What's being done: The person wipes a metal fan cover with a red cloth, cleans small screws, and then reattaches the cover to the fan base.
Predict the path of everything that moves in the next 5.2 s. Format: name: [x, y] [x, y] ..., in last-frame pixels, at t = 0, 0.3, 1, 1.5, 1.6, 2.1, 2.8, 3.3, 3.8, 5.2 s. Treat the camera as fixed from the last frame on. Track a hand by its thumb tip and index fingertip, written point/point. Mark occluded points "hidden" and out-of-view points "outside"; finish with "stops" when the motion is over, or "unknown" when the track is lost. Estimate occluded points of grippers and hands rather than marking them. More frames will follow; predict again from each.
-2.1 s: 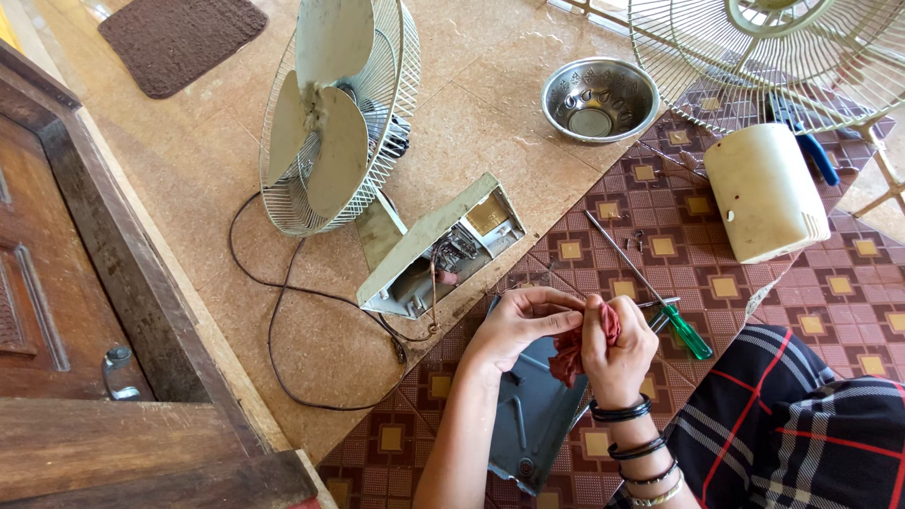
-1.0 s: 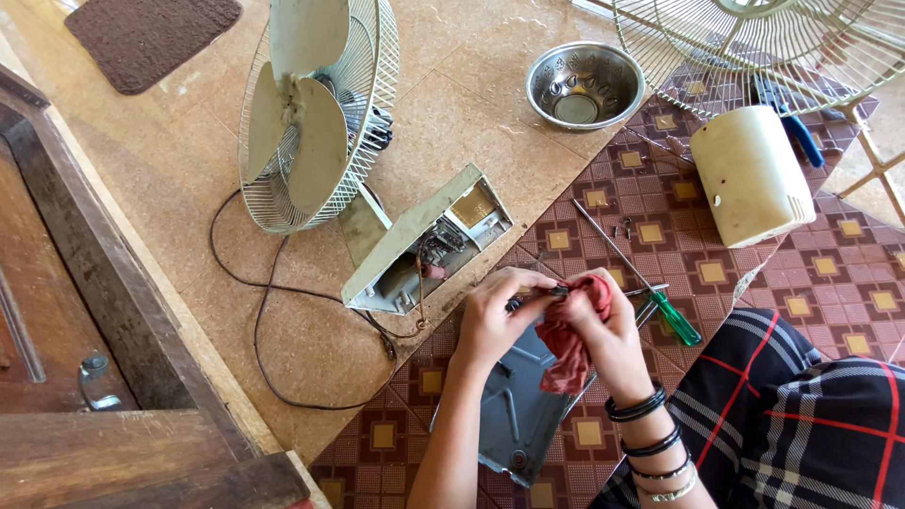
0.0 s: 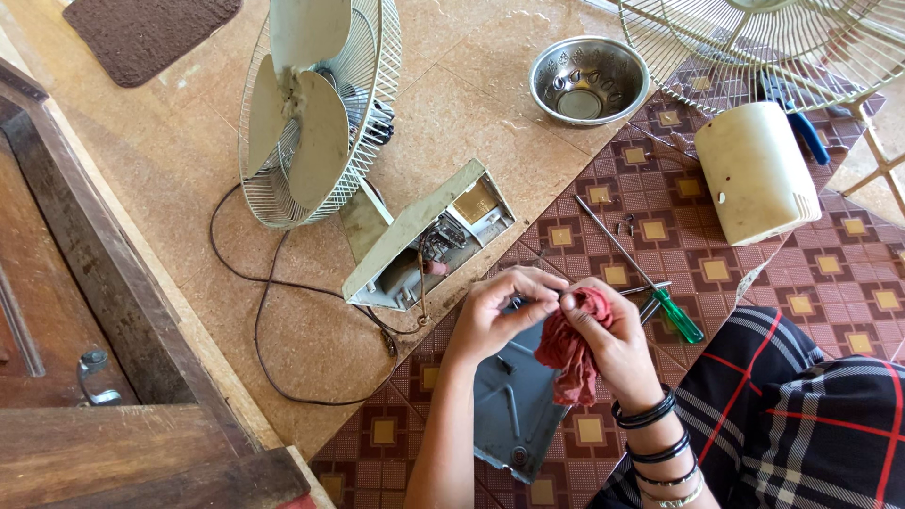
red cloth: [571, 344] [569, 305] [558, 319] [564, 325] [567, 320] [574, 316] [557, 321] [567, 302] [570, 314] [588, 304]
screw with black rubber foot: [549, 297] [550, 291] [552, 277] [548, 267] [554, 269] [554, 285] [534, 295] [531, 294] [554, 294] hidden
left hand: [549, 304]/[545, 298] [547, 287]/[535, 271] [547, 280]/[528, 265] [539, 273]/[522, 253] [542, 276]/[529, 253] [551, 290]/[546, 253] [542, 289]/[521, 247] [553, 290]/[517, 222] [548, 296]/[495, 216] [515, 275]/[515, 269]
right hand: [567, 302]/[562, 297] [567, 297]/[580, 268] [565, 312]/[574, 283] [557, 321]/[558, 293] [577, 315]/[579, 285] [577, 318]/[576, 282] [565, 319]/[562, 290] [563, 312]/[563, 284] [573, 307]/[586, 294] [572, 305]/[596, 278]

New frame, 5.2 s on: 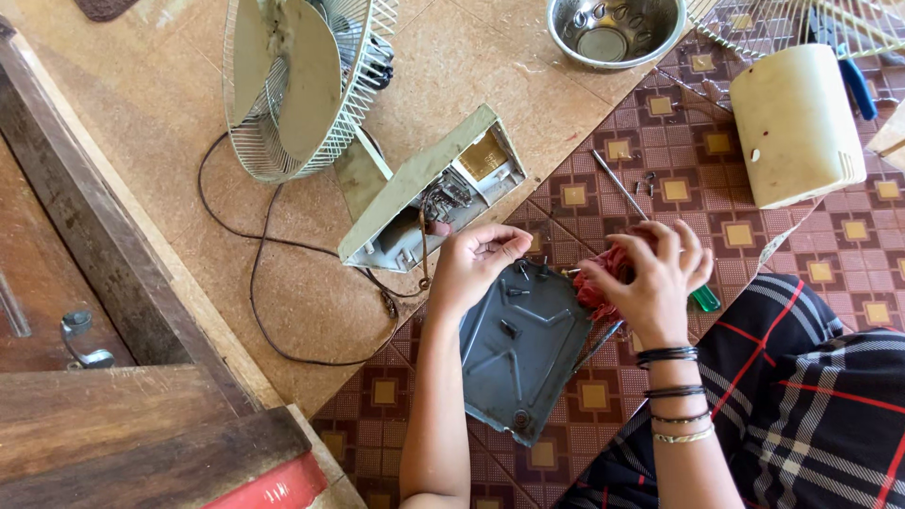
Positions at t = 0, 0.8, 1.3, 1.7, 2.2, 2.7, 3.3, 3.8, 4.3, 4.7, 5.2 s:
red cloth: [605, 276] [646, 267] stops
screw with black rubber foot: hidden hidden hidden hidden [512, 240] [529, 261] [539, 274] [544, 284] [553, 268] [564, 266] [572, 259]
left hand: [526, 243]/[526, 236] [517, 248]/[516, 238] [511, 252]/[511, 241] [508, 250]/[510, 238] [506, 246]/[512, 228] [524, 268]/[523, 246] [529, 274]/[530, 257] [536, 286]/[537, 269] [547, 287]/[554, 229] [554, 288]/[564, 243] [564, 277]/[576, 240]
right hand: [583, 275]/[611, 248] [541, 280]/[548, 265] [515, 317]/[525, 295] [508, 282]/[524, 267] [555, 266]/[547, 259] [578, 275]/[563, 267] [565, 283]/[554, 274] [559, 293]/[550, 277] [555, 293]/[562, 249] [562, 286]/[575, 248] [577, 277]/[586, 263]

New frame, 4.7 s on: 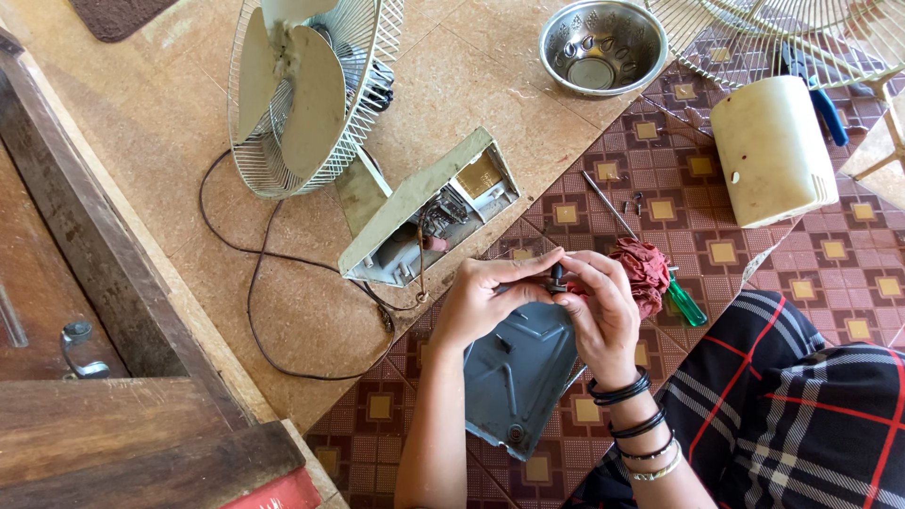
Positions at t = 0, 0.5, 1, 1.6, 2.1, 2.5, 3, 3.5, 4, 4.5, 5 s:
red cloth: [641, 271] [641, 271] [641, 271] [641, 271] [641, 271] [641, 271] [641, 271] [641, 271] [641, 271] [636, 261] [649, 241]
screw with black rubber foot: [556, 277] [563, 270] [566, 267] [571, 271] [539, 266] [542, 266] [577, 265] [547, 295] [540, 309] [536, 323] [536, 323]
left hand: [546, 298]/[555, 254] [555, 287]/[566, 251] [559, 280]/[570, 246] [549, 278]/[573, 252] [530, 273]/[541, 253] [523, 283]/[536, 247] [516, 265]/[522, 242] [494, 307]/[503, 288] [508, 314]/[511, 300] [499, 301]/[504, 286] [508, 299]/[507, 286]
right hand: [554, 295]/[566, 259] [568, 287]/[576, 273] [571, 286]/[581, 253] [573, 285]/[583, 263] [549, 294]/[564, 254] [547, 279]/[552, 255] [600, 261]/[580, 255] [542, 308]/[532, 283] [534, 326]/[538, 304] [607, 303]/[604, 281] [602, 264]/[602, 249]

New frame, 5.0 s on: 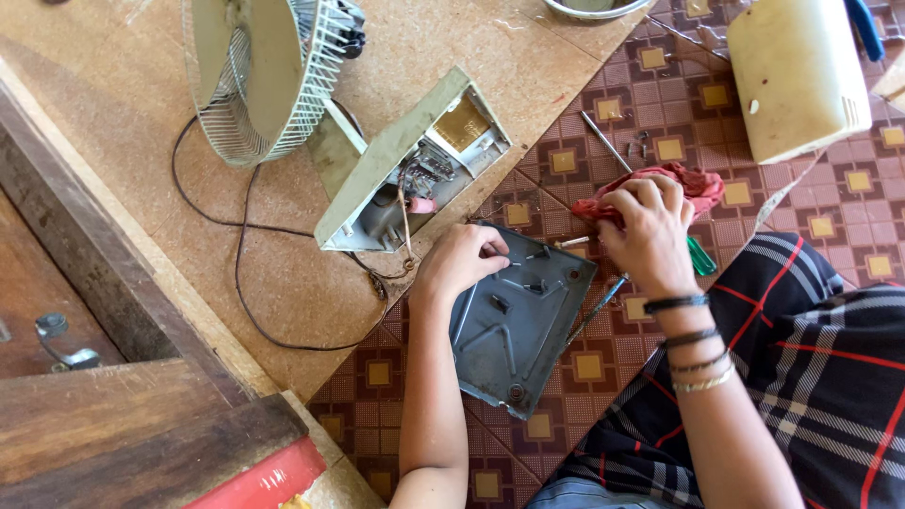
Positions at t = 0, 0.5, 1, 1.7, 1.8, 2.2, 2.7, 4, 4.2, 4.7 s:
grey metal fan base cover: [515, 320] [515, 320] [515, 322] [514, 322] [516, 320] [504, 311] [502, 305] [561, 289] [568, 275] [537, 252]
screw with black rubber foot: [534, 287] [517, 270] hidden hidden hidden hidden hidden hidden hidden hidden
left hand: [505, 263]/[504, 250] [488, 261]/[486, 247] [476, 263]/[464, 259] [445, 304]/[432, 292] [456, 309]/[437, 297] [447, 280]/[435, 282] [429, 276]/[422, 263] [431, 293]/[438, 291] [397, 284]/[382, 292] [394, 268]/[347, 238]
right hand: [603, 222]/[602, 206] [524, 292]/[513, 263] [502, 318]/[500, 277] [505, 322]/[473, 311] [511, 324]/[478, 314] [510, 310]/[499, 295] [592, 250]/[595, 233] [599, 273]/[613, 253] [604, 263]/[618, 238] [587, 243]/[591, 223]

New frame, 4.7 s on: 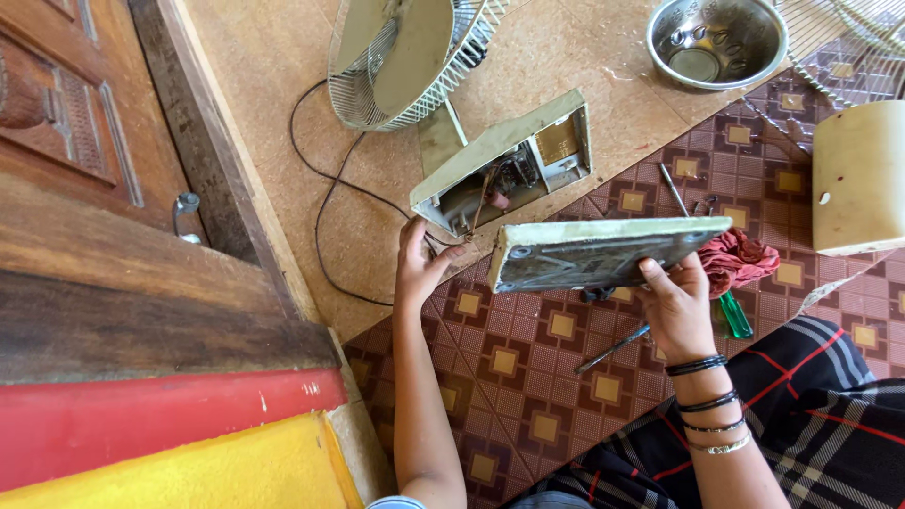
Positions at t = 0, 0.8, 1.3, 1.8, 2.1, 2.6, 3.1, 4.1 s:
grey metal fan base cover: [601, 256] [527, 199] [512, 199] [507, 204] [505, 194] [503, 187] [499, 188] [495, 198]
left hand: [460, 248]/[427, 211] [431, 219]/[424, 210] [423, 216]/[418, 203] [419, 218]/[418, 204] [418, 220]/[419, 204] [430, 224]/[417, 195] [426, 224]/[414, 198] [417, 232]/[403, 209]
right hand: [647, 263]/[655, 246] [575, 193]/[580, 172] [557, 193]/[565, 172] [556, 197]/[565, 173] [549, 185]/[568, 168] [546, 180]/[590, 157] [565, 150]/[566, 133] [547, 193]/[572, 171]

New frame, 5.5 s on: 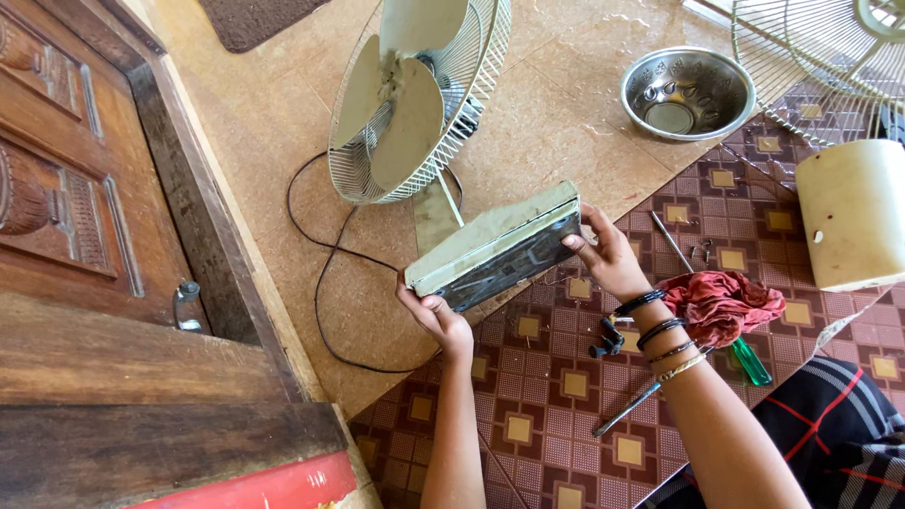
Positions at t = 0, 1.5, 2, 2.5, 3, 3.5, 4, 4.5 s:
grey metal fan base cover: [501, 260] [536, 270] [543, 270] [539, 270] [536, 265] [535, 265] [528, 268] [524, 272]
left hand: [421, 295]/[405, 269] [511, 289]/[496, 267] [569, 256]/[523, 216] [568, 264]/[537, 218] [552, 260]/[547, 217] [548, 254]/[545, 214] [560, 267]/[558, 240] [558, 254]/[565, 228]
right hand: [565, 239]/[565, 209] [598, 231]/[610, 211] [597, 233]/[610, 212] [596, 234]/[608, 215] [614, 222]/[591, 235] [585, 245]/[588, 221] [585, 246]/[584, 221] [573, 258]/[581, 229]

